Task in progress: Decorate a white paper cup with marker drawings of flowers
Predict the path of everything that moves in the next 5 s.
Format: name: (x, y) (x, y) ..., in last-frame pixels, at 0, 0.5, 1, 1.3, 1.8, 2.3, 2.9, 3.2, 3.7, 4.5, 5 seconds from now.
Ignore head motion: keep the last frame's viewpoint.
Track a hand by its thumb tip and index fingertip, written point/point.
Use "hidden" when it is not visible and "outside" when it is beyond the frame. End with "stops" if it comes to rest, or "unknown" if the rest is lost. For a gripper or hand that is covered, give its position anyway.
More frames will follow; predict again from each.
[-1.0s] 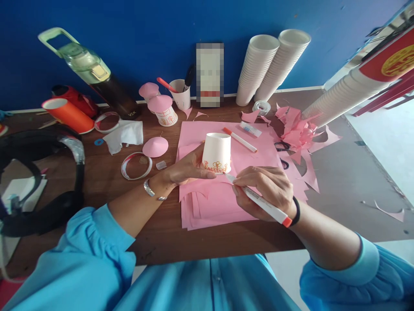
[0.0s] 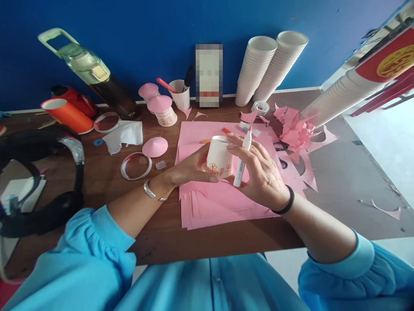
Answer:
white marker with orange end: (243, 157) (268, 200) (253, 200) (253, 199) (254, 198) (256, 200) (256, 199) (257, 199) (253, 187) (256, 202) (252, 202)
left hand: (219, 183)/(231, 146) (217, 176)/(226, 145) (219, 176)/(227, 146) (220, 176)/(227, 147) (219, 177)/(227, 145) (219, 177)/(226, 148) (220, 178)/(227, 149) (218, 178)/(228, 147) (217, 173)/(230, 151) (218, 176)/(231, 148) (219, 176)/(230, 149)
right hand: (228, 171)/(225, 146) (245, 185)/(239, 180) (234, 185)/(235, 189) (233, 184)/(233, 188) (234, 183)/(234, 188) (237, 184)/(234, 191) (237, 182)/(235, 189) (239, 182)/(236, 190) (239, 181)/(234, 174) (235, 188)/(232, 190) (233, 187)/(229, 189)

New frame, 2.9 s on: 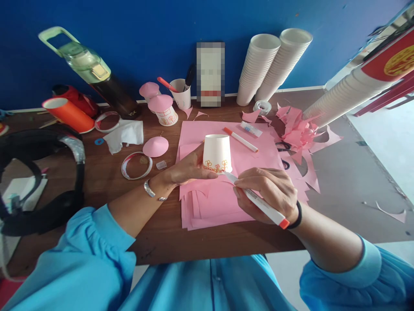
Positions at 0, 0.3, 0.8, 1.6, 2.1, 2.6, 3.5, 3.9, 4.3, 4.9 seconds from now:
white marker with orange end: (257, 200) (259, 200) (255, 188) (258, 203) stops
left hand: (221, 179)/(228, 149) (219, 179)/(229, 147) (218, 174)/(232, 151) (219, 177)/(232, 149) (220, 177)/(231, 149) (221, 178)/(233, 153) (220, 178)/(233, 151) (219, 180)/(232, 153) (218, 181)/(234, 160) (220, 179)/(233, 154)
right hand: (238, 183)/(236, 191) (241, 183)/(238, 191) (240, 182)/(235, 175) (237, 189)/(233, 191) stops

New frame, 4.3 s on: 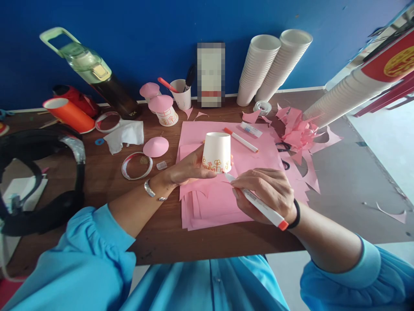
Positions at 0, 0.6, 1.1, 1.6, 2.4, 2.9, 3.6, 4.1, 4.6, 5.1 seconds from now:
white marker with orange end: (257, 202) (257, 202) (256, 202) (257, 200) (258, 201) (266, 202) (253, 204) (262, 169) (249, 156) (256, 206)
left hand: (219, 181)/(234, 160) (220, 180)/(233, 154) (221, 179)/(234, 156) (221, 179)/(232, 155) (221, 180)/(235, 158) (220, 179)/(230, 152) (221, 182)/(230, 156) (217, 179)/(227, 157) (215, 187)/(234, 159) (219, 173)/(223, 137)
right hand: (237, 184)/(231, 189) (237, 185)/(233, 189) (238, 184)/(233, 190) (238, 183)/(234, 188) (239, 183)/(235, 190) (243, 184)/(238, 183) (232, 189)/(227, 190) (239, 175)/(244, 159) (223, 176)/(235, 147) (234, 193)/(228, 188)

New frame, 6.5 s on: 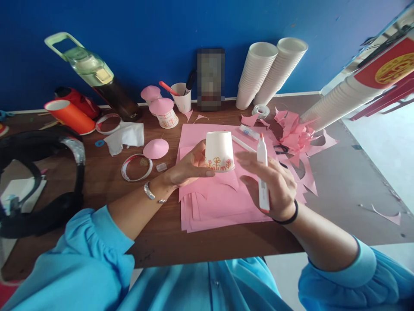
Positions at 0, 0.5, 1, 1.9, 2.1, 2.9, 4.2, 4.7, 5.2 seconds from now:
white marker with orange end: (263, 173) (251, 155) (263, 200) (256, 201) (255, 200) (259, 200) (256, 201) (258, 198) (261, 202)
left hand: (217, 175)/(226, 140) (216, 185)/(233, 153) (217, 171)/(226, 148) (218, 175)/(223, 150) (219, 175)/(223, 150) (220, 175)/(225, 152) stops
right hand: (239, 177)/(237, 163) (225, 175)/(233, 149) (242, 194)/(233, 173) (234, 185)/(235, 188) (235, 185)/(235, 188) (239, 185)/(237, 190) (236, 184)/(235, 189) (238, 183)/(236, 188) (241, 183)/(237, 190)

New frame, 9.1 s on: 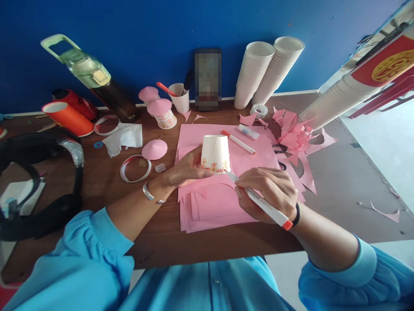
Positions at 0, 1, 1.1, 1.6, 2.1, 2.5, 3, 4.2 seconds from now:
white marker with orange end: (259, 200) (261, 167) (255, 158) (244, 156) (272, 184) (267, 196) (252, 204) (252, 205)
left hand: (216, 176)/(225, 159) (211, 174)/(221, 150) (209, 175)/(221, 152) (221, 185)/(228, 150) (214, 177)/(222, 145) (216, 176)/(224, 145) (218, 179)/(221, 155) (219, 181)/(222, 152)
right hand: (240, 183)/(237, 189) (233, 177)/(243, 157) (223, 181)/(240, 147) (226, 172)/(228, 148) (253, 189)/(241, 167) (247, 190)/(241, 176) (233, 188)/(232, 192) (234, 187)/(231, 193)

